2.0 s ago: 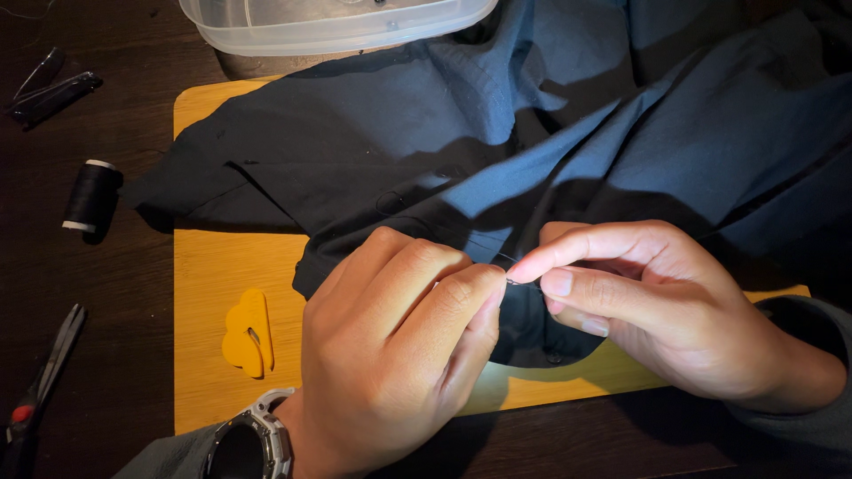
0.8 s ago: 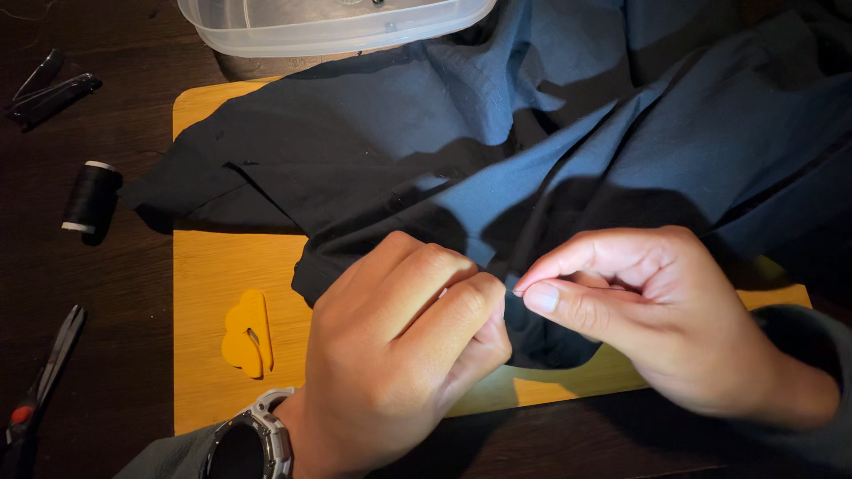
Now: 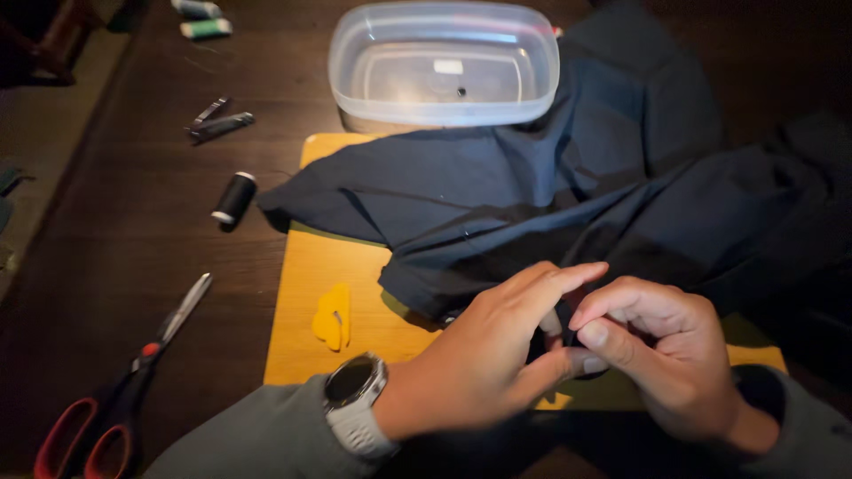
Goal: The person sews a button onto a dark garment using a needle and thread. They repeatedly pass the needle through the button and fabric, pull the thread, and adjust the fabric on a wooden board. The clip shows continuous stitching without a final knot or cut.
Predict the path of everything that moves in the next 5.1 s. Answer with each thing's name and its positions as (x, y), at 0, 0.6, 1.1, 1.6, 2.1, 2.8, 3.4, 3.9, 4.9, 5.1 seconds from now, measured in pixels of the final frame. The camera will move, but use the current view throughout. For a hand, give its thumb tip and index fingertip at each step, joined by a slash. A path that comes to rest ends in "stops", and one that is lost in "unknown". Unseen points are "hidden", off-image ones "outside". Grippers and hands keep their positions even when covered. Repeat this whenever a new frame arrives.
dark blue shirt: (566, 200) (566, 200) (566, 200) (566, 200) (596, 187) (596, 178) (618, 197) (617, 211) (612, 202) (609, 203)
sewing needle with black thread: hidden hidden hidden (545, 270) (512, 248) (458, 212) hidden hidden hidden hidden
left hand: (591, 367)/(608, 269) (510, 250)/(515, 250) (451, 173)/(469, 158) (536, 327)/(543, 311) (524, 294)/(503, 297) (479, 236)/(473, 238) (493, 279)/(447, 301) (494, 284)/(456, 300) (433, 242)/(421, 254) (434, 242)/(422, 255)
right hand: (592, 326)/(577, 324) outside outside (671, 345)/(672, 326) (645, 287)/(651, 266) (696, 237)/(700, 213) (849, 332)/outside (771, 350)/(769, 339) (709, 369)/(722, 383) (706, 367)/(713, 380)

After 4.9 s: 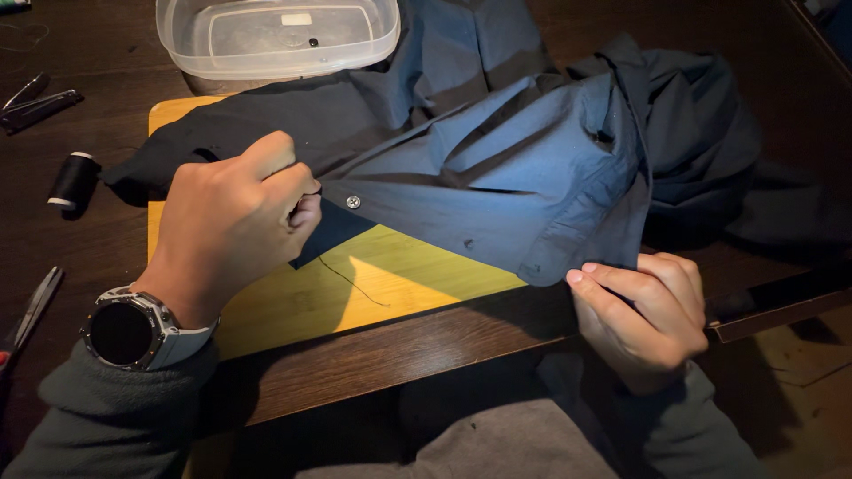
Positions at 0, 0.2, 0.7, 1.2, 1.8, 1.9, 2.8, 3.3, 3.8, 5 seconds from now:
dark blue shirt: (493, 153) (490, 155) (488, 151) (479, 134) (366, 152) (365, 145) (415, 133) (360, 126) (368, 124) (371, 125)
left hand: (305, 191)/(292, 203) (307, 191)/(294, 204) (310, 187)/(295, 202) (319, 197)/(303, 202) (254, 183)/(234, 183) (253, 182)/(233, 183) (321, 183)/(305, 172) (348, 206)/(328, 211) (354, 213)/(327, 217) (358, 215)/(345, 207)
right hand: (566, 269)/(572, 276) (565, 269)/(567, 276) (555, 270)/(572, 291) (534, 241)/(508, 228) (450, 194)/(440, 174) (442, 179)/(438, 163) (422, 191)/(408, 189) (401, 200)/(389, 199) stops

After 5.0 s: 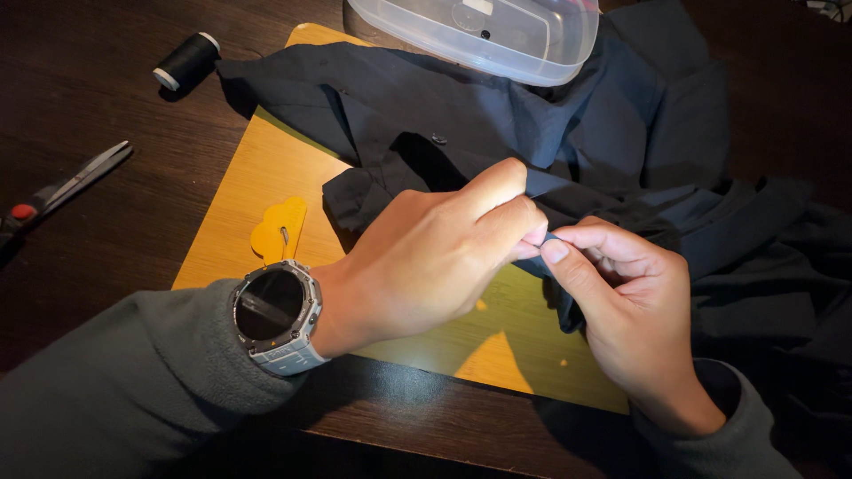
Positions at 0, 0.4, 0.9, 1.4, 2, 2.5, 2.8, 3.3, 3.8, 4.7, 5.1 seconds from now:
dark blue shirt: (586, 170) (593, 170) (598, 171) (596, 172) (597, 172) (600, 172) (592, 170) (605, 182) (606, 184) (599, 179) (597, 181)
sewing needle with black thread: hidden hidden (544, 184) (547, 203) (553, 223) (548, 198) (552, 221) (551, 197) (545, 219) (557, 237) hidden
left hand: (525, 256)/(518, 244) (508, 249)/(525, 236) (548, 269)/(541, 230) (502, 263)/(534, 244) (557, 295)/(539, 270) (547, 256)/(541, 242) (544, 276)/(546, 261) (545, 263)/(549, 231) (551, 274)/(545, 265) (544, 279)/(543, 269) (540, 273)/(537, 259)
right hand: (550, 250)/(535, 247) (562, 245)/(547, 239) (567, 248)/(555, 237) (553, 253)/(538, 247) (603, 230)/(594, 219) (564, 255)/(558, 249) (600, 219)/(598, 213) (565, 271)/(570, 271) (565, 309)/(587, 283) (560, 281)/(570, 272) (563, 292)/(566, 285)

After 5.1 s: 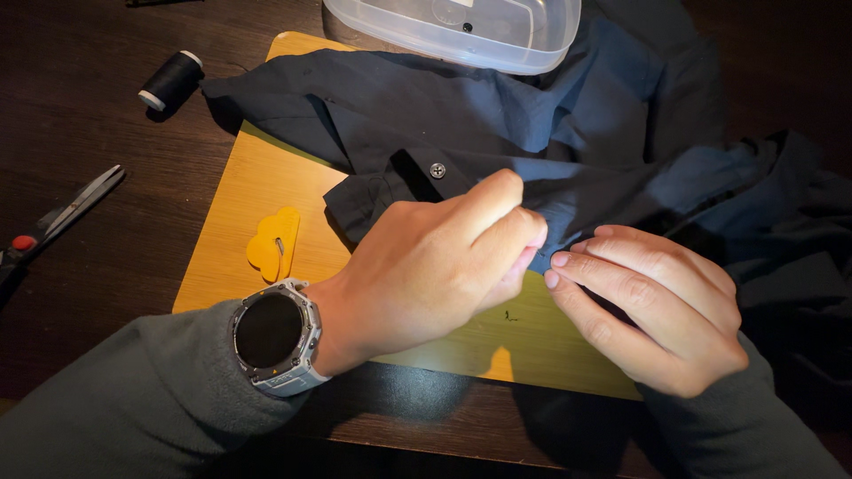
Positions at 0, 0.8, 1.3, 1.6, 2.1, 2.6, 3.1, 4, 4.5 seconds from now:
dark blue shirt: (575, 162) (573, 169) (574, 178) (574, 178) (566, 174) (562, 193) (571, 199) (581, 203) (574, 192)
left hand: (527, 261)/(521, 248) (539, 273)/(537, 249) (530, 372)/(541, 383) (511, 377)/(533, 390) (518, 456)/(566, 463) (427, 322)/(456, 336) (418, 308)/(446, 287) (511, 402)/(495, 281) (440, 392)/(460, 359)
right hand: (552, 278)/(553, 271) (556, 245)/(566, 253) (573, 227)/(575, 219) (580, 225)/(582, 209) (581, 221)/(583, 209) (581, 221)/(581, 215) (584, 227)/(584, 221) stops

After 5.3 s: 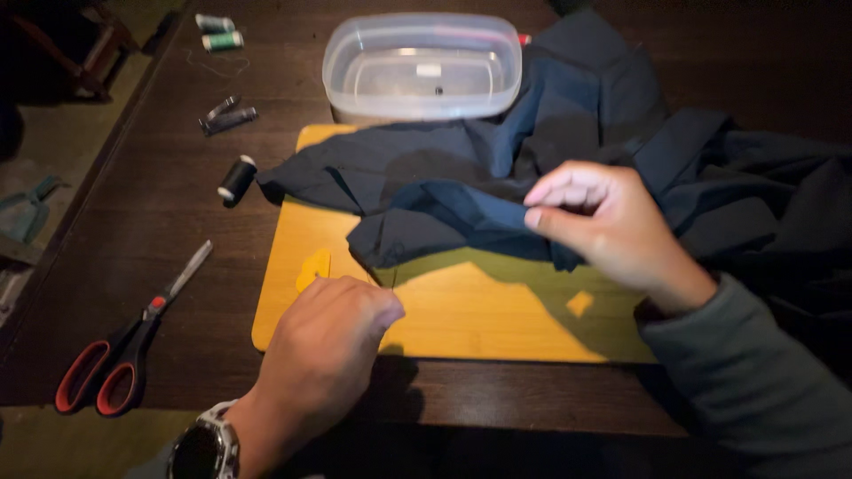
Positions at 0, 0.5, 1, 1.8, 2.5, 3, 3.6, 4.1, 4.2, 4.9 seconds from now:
dark blue shirt: (566, 166) (578, 146) (550, 149) (555, 149) (535, 157) (534, 159) (536, 158) (495, 150) (485, 154) (473, 149)
sewing needle with black thread: hidden (481, 155) (478, 181) (467, 193) (457, 204) (461, 233) (471, 234) (479, 235) (477, 234) (467, 219)
left hand: (394, 319)/(392, 310) (486, 201)/(496, 186) (507, 227)/(496, 197) (511, 299)/(515, 233) (475, 229)/(462, 225) (469, 244)/(453, 245) (464, 237)/(446, 265) (469, 249)/(465, 246) (472, 249)/(457, 249) (471, 237)/(463, 229)
right hand: (530, 224)/(526, 211) (533, 210)/(546, 200) (535, 208)/(553, 205) (530, 214)/(548, 197) (496, 262)/(527, 264) (497, 274)/(527, 280) (501, 281)/(527, 280) (486, 55)/(477, 51) (457, 76)/(444, 69) (457, 97)/(444, 100)

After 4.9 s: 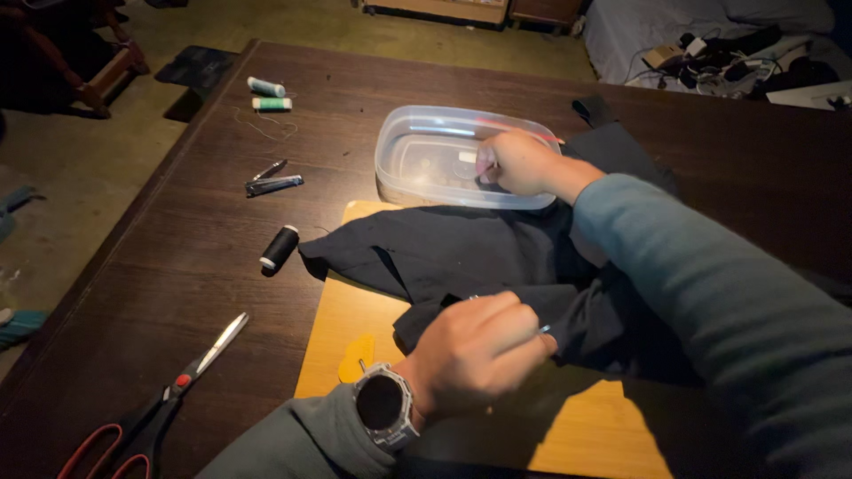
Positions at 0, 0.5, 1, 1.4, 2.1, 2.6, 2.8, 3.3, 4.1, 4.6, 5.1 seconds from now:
dark blue shirt: (552, 259) (590, 260) (612, 266) (622, 268) (621, 273) (610, 267) (605, 269) (600, 272) stops
sewing needle with black thread: (543, 330) (526, 311) (521, 310) (520, 303) (533, 296) (540, 298) (539, 295) (547, 308) (560, 329) (561, 333) (562, 337)
small black button: (479, 180) hidden hidden hidden hidden hidden hidden hidden (562, 342) stops
left hand: (545, 350)/(541, 342) (536, 337)/(537, 332) (540, 336)/(536, 333) (541, 337)/(542, 324) (543, 328)/(561, 314) (555, 335)/(554, 323) (553, 331)/(547, 326) (548, 320)/(532, 326) (554, 323)/(542, 323) stops
right hand: (495, 176)/(483, 178) (577, 291)/(577, 293) (563, 356)/(572, 363) (579, 351)/(592, 350) (591, 358)/(610, 352) (565, 346)/(576, 346) (568, 337)/(575, 337) (564, 338)/(572, 339) (573, 357)/(574, 345) (566, 359)/(575, 352) (565, 381)/(570, 366)

